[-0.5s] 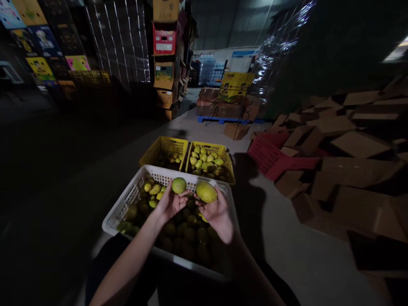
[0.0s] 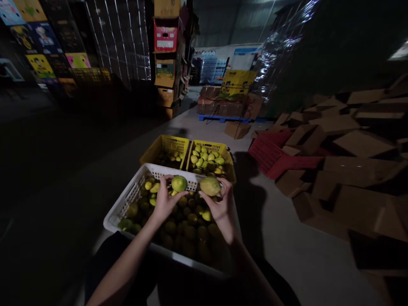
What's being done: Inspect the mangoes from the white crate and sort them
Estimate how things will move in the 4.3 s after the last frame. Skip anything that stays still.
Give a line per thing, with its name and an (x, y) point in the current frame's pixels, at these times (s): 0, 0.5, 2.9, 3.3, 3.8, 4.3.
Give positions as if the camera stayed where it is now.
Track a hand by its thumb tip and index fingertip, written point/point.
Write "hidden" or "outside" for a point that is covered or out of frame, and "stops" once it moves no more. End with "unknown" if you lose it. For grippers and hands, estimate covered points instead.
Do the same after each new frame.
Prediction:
mottled yellow mango: (210, 186) (210, 188) hidden (202, 211) hidden hidden
small yellow-green mango: hidden hidden (176, 238) (172, 147) hidden hidden
left hand: (184, 193)/(173, 179) (191, 193)/(181, 179) (182, 213)/(185, 213) (163, 157)/(168, 157) (162, 217)/(159, 212) (152, 221)/(150, 219)

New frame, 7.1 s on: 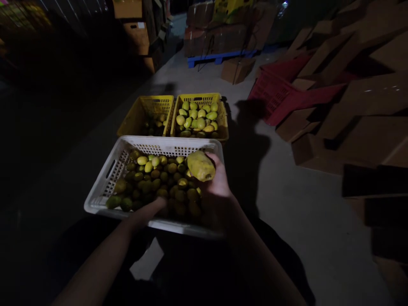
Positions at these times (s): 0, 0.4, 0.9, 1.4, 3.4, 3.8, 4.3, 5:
large bumpy yellow mango: (201, 166) (200, 163) (180, 168) (181, 158) (184, 167) (182, 168) (184, 169) (187, 177)
small round yellow mango: hidden (165, 156) (153, 159) (148, 157) (145, 160) (142, 163) (146, 161) (149, 161)
right hand: (205, 154)/(201, 155) (205, 152)/(203, 150) (191, 162)/(176, 163) (169, 170)/(187, 145) (184, 162)/(184, 153) (185, 157)/(182, 153) (187, 157)/(182, 155) (191, 162)/(188, 165)

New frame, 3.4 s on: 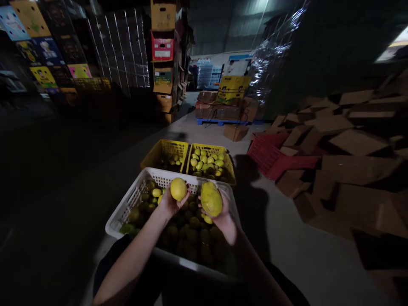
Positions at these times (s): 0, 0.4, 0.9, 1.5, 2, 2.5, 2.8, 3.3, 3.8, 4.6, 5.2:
large bumpy yellow mango: (211, 199) (208, 200) (211, 201) (211, 209) (209, 207) (202, 205) (202, 205) (205, 207) (202, 207) (203, 207) (203, 203)
small round yellow mango: (178, 189) (174, 191) (178, 190) (179, 190) (175, 191) (167, 191) (169, 190) (173, 194) (185, 199) (185, 199) (184, 195)
left hand: (174, 180)/(182, 179) (171, 185)/(179, 181) (175, 184)/(181, 180) (177, 187)/(183, 183) (170, 185)/(177, 182) (164, 182)/(171, 184) (165, 185)/(170, 182) (169, 186)/(175, 184) (180, 186)/(185, 188) (181, 184)/(189, 186) (179, 188)/(186, 187)
right hand: (213, 195)/(209, 188) (212, 191)/(207, 188) (215, 191)/(209, 190) (215, 196)/(212, 198) (213, 197)/(208, 197) (207, 193)/(201, 194) (205, 198)/(200, 197) (210, 196)/(201, 198) (212, 195)/(210, 195) (212, 193)/(208, 192) (206, 192)/(203, 191)

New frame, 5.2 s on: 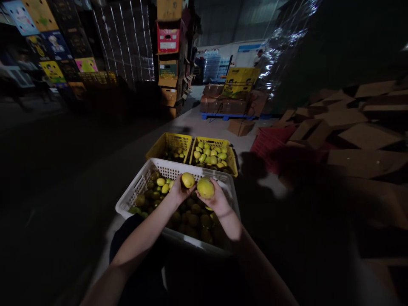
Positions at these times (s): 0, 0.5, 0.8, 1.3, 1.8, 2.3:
large bumpy yellow mango: (205, 188) (208, 185) (208, 190) (212, 183) (210, 186) (209, 188)
left hand: (183, 174)/(190, 173) (181, 166)/(187, 168) (185, 166)/(189, 174) (177, 169)/(182, 168) stops
right hand: (208, 178)/(205, 177) (214, 173)/(205, 173) stops

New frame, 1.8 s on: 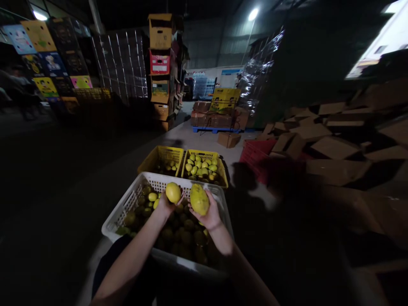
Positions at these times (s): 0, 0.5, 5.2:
left hand: (169, 185)/(173, 183) (168, 182)/(173, 182) (185, 184)/(186, 188)

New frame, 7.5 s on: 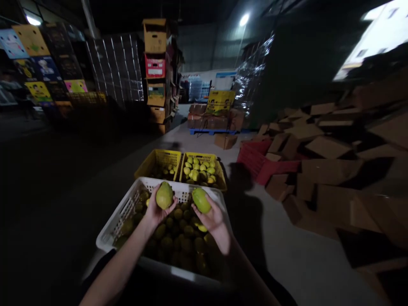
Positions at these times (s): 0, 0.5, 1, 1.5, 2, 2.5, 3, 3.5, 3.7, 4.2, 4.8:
smooth yellow-green mango: (201, 201) (199, 200) (196, 199) (198, 195) (190, 193) (181, 191) (172, 188) (170, 184) (170, 182) (163, 189) (166, 191)
large rough green mango: (164, 196) (175, 200) (178, 196) (176, 198) (181, 202) (193, 193) (194, 191) (194, 188) (195, 189) (195, 198) (198, 201)
left hand: (162, 183)/(170, 185) (171, 186)/(176, 184) (174, 182)/(180, 184) (172, 186)/(180, 185) (174, 192)/(181, 193) unknown

